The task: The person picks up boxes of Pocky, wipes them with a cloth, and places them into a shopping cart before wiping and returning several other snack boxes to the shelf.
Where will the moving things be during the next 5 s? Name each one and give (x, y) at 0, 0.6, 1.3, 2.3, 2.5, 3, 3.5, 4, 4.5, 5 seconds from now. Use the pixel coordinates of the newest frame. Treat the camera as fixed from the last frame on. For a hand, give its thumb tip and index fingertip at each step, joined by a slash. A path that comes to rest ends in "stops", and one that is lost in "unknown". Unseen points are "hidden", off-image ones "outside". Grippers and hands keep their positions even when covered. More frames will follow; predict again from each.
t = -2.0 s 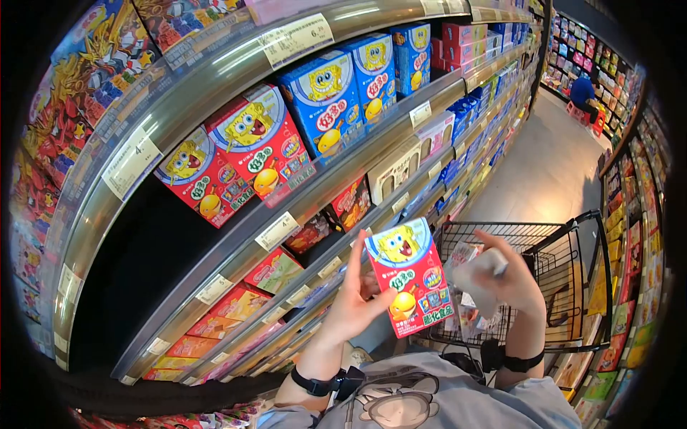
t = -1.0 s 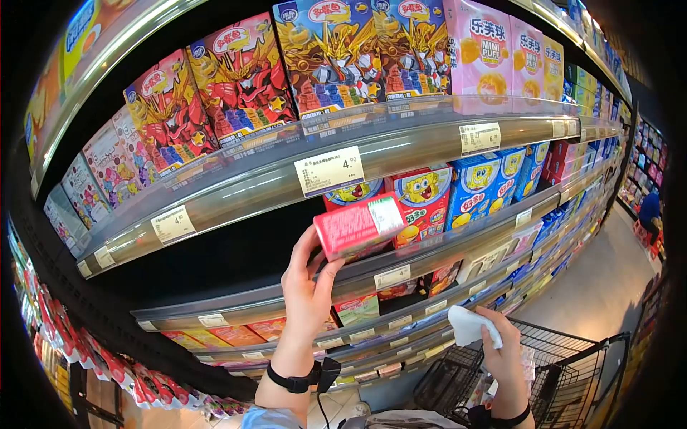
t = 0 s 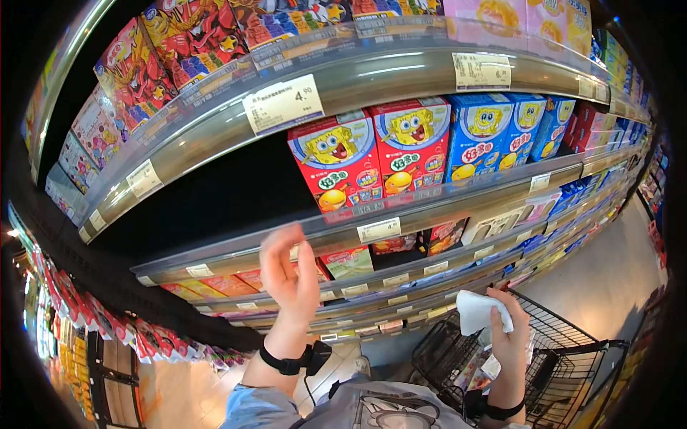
white cloth: (480, 312) (494, 345) (330, 361) (294, 397) (286, 409) (288, 408) (276, 377) (278, 386) (283, 392) (335, 383)
green and red Nestle wafer box: (348, 262) (352, 262) hidden (285, 361) (289, 362) (296, 364) (261, 349) (272, 367) (278, 369) (291, 343)
left hand: (308, 248)/(297, 231) (348, 280)/(334, 261) (322, 371)/(318, 353) (246, 377)/(248, 344) (247, 368)/(253, 339) (253, 364)/(271, 354) (255, 365)/(261, 337) (261, 383)/(248, 344) (258, 374)/(238, 337) (267, 361)/(260, 345)
right hand: (497, 307)/(493, 293) (508, 338)/(504, 327) (334, 396)/(308, 372) (284, 378)/(298, 352) (291, 375)/(298, 353) (299, 372)/(302, 355) (269, 390)/(272, 370) (274, 401)/(264, 386) (278, 400)/(274, 387) (329, 375)/(345, 358)

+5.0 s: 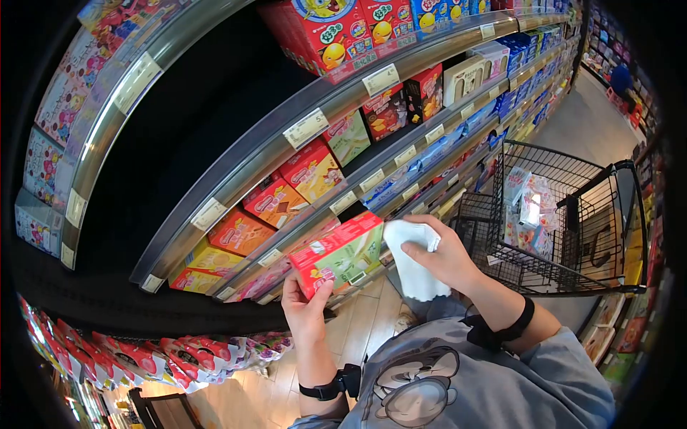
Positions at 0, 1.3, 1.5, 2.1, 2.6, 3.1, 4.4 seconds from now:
white cloth: (414, 257) (405, 162) (401, 160) (405, 173) (403, 174) (396, 185) (466, 175)
green and red Nestle wafer box: (339, 255) (365, 122) (365, 125) (365, 132) (368, 133) (366, 136) (355, 137)
left hand: (326, 282)/(310, 268) (370, 161)/(354, 127) (370, 154)/(350, 120) (358, 141)/(336, 113) (367, 132)/(339, 115) (369, 136)/(346, 110) (406, 124)/(385, 106)
right hand: (404, 249)/(408, 223) (378, 137)/(375, 121) (372, 135)/(371, 125) (378, 146)/(380, 140) (379, 148)/(381, 132) (372, 156)/(372, 136) (458, 149)/(456, 138)

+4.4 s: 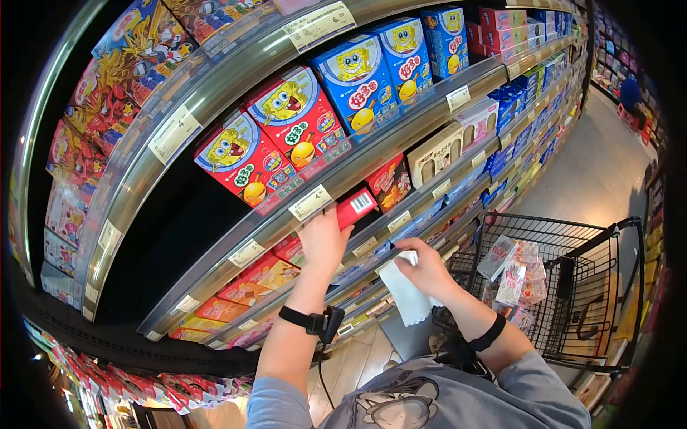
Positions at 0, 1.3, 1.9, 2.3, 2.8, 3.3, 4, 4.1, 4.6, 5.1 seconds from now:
white cloth: (406, 287) (386, 295) (367, 291) (372, 292) (373, 293) (380, 325) (422, 310) (417, 308) (412, 259) (397, 249)
red and brown Nestle wafer box: (352, 209) (342, 319) (351, 321) (354, 323) (355, 324) (336, 311) (353, 291) (359, 286) (360, 254) (353, 235)
left hand: (351, 232)/(331, 212) (335, 342)/(267, 309) (338, 352)/(274, 323) (340, 352)/(276, 324) (342, 354)/(277, 325) (319, 340)/(275, 310) (324, 296)/(312, 285) (335, 292)/(320, 278) (348, 274)/(338, 249) (344, 256)/(334, 230)
right hand: (400, 261)/(402, 246) (394, 299)/(384, 278) (387, 314)/(380, 285) (391, 313)/(382, 284) (393, 314)/(383, 286) (398, 300)/(379, 283) (405, 290)/(407, 267) (397, 292)/(402, 259) (390, 252)/(382, 223) (377, 234)/(373, 207)

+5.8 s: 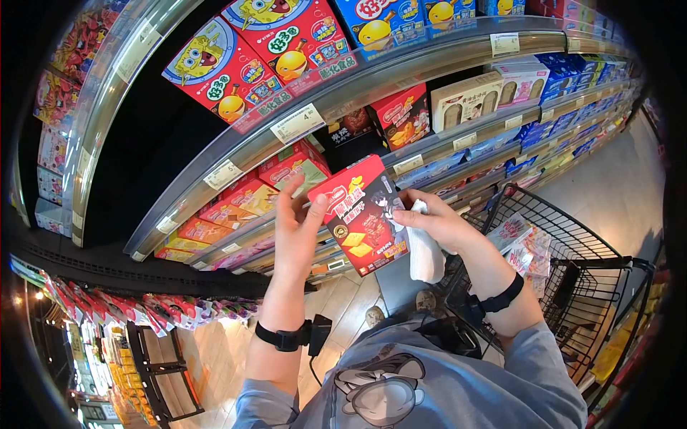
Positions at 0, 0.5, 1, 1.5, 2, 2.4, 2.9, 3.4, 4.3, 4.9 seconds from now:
white cloth: (424, 249) (434, 285) (430, 289) (444, 268) (403, 211) (388, 187) (406, 170) (459, 132) (474, 239) (428, 239)
red and brown Nestle wafer box: (361, 214) (337, 229) (332, 238) (375, 227) (360, 182) (344, 159) (351, 141) (353, 144) (343, 143) (343, 143)
red and black Nestle wafer box: (404, 118) (404, 118) (404, 118) (404, 118) (404, 118) (404, 118) (404, 118) (395, 125) (425, 217) (428, 237)
left hand: (328, 200)/(306, 180) (323, 242)/(350, 235) (331, 256)/(358, 266) (343, 247)/(340, 226) (337, 214)/(319, 189) (327, 183)/(318, 156) (335, 145)/(335, 127) (335, 140)/(330, 124) (411, 238)/(402, 201) (410, 266)/(407, 228)
right hand: (395, 216)/(391, 208) (404, 244)/(392, 247) (400, 256)/(390, 250) (419, 232)/(410, 212) (390, 185)/(386, 147) (374, 166)/(370, 133) (385, 145)/(388, 122) (405, 124)/(410, 102) (470, 206)/(466, 173) (432, 296)/(412, 265)

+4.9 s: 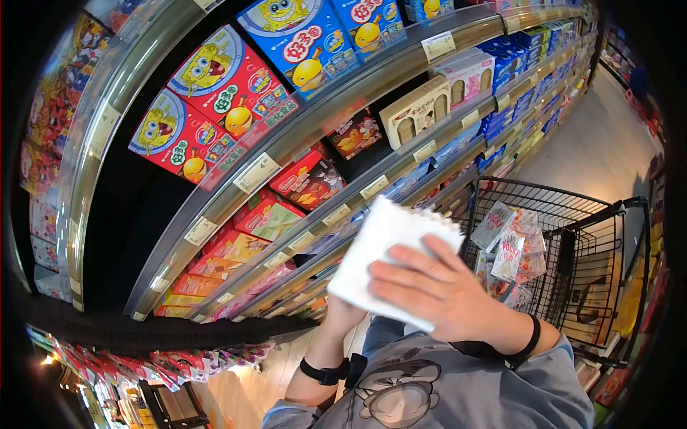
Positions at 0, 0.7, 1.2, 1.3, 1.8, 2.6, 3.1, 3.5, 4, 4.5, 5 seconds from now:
white cloth: (392, 257) (449, 252) (447, 259) (448, 261) (453, 264) (440, 259) (442, 257) (427, 260) (432, 258) (432, 241) (446, 206)
red and black Nestle wafer box: (400, 253) (407, 272) (409, 281) (409, 282) (412, 285) (411, 283) (418, 290) (425, 294) (417, 289) (401, 264) (365, 159)
left hand: (387, 285)/(377, 250) (399, 283)/(393, 261) (394, 298)/(395, 280) (395, 299)/(395, 281) (398, 303)/(395, 280) (399, 317)/(388, 276) (401, 310)/(392, 276) (399, 308)/(392, 275) (402, 312)/(391, 280) (389, 288)/(383, 251) (356, 186)/(348, 150)
right hand: (409, 309)/(379, 285) (444, 267)/(435, 238) (434, 278)/(429, 243) (435, 279)/(430, 244) (437, 286)/(433, 248) (435, 301)/(434, 252) (434, 299)/(431, 255) (434, 297)/(431, 253) (432, 299)/(430, 257) (435, 266)/(422, 231) (465, 216)/(456, 197)

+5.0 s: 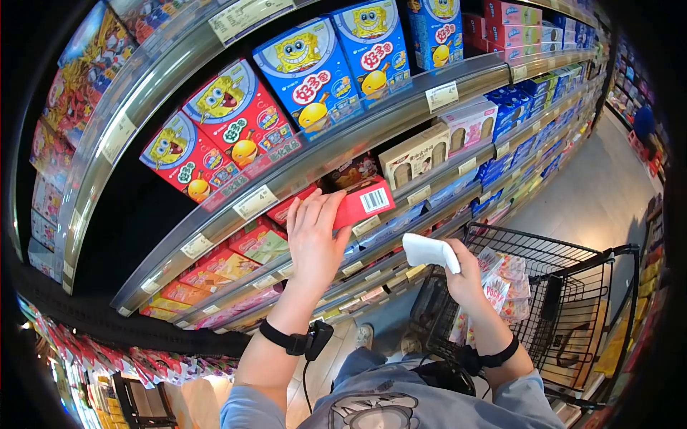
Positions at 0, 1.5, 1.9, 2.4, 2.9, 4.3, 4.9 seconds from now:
white cloth: (430, 252) (467, 266) (465, 265) (469, 267) (493, 288) (453, 272) (459, 338)
red and black Nestle wafer box: (357, 204) (367, 181) (365, 182) (360, 183) stops
cream butter biscuit box: (415, 157) (415, 157) (415, 157) (415, 157) (440, 158) (429, 310) (413, 298)
left hand: (346, 227)/(343, 194) (375, 179)/(350, 143) (365, 177)/(350, 145) (399, 184)/(379, 142) (426, 173)/(424, 152) (371, 335)/(373, 303) (357, 294)/(353, 274)
right hand: (448, 263)/(441, 245) (481, 278)/(476, 262) (480, 276)/(475, 261) (481, 279)/(478, 263) (504, 302)/(503, 285) (465, 313)/(470, 274) (475, 307)/(472, 265)

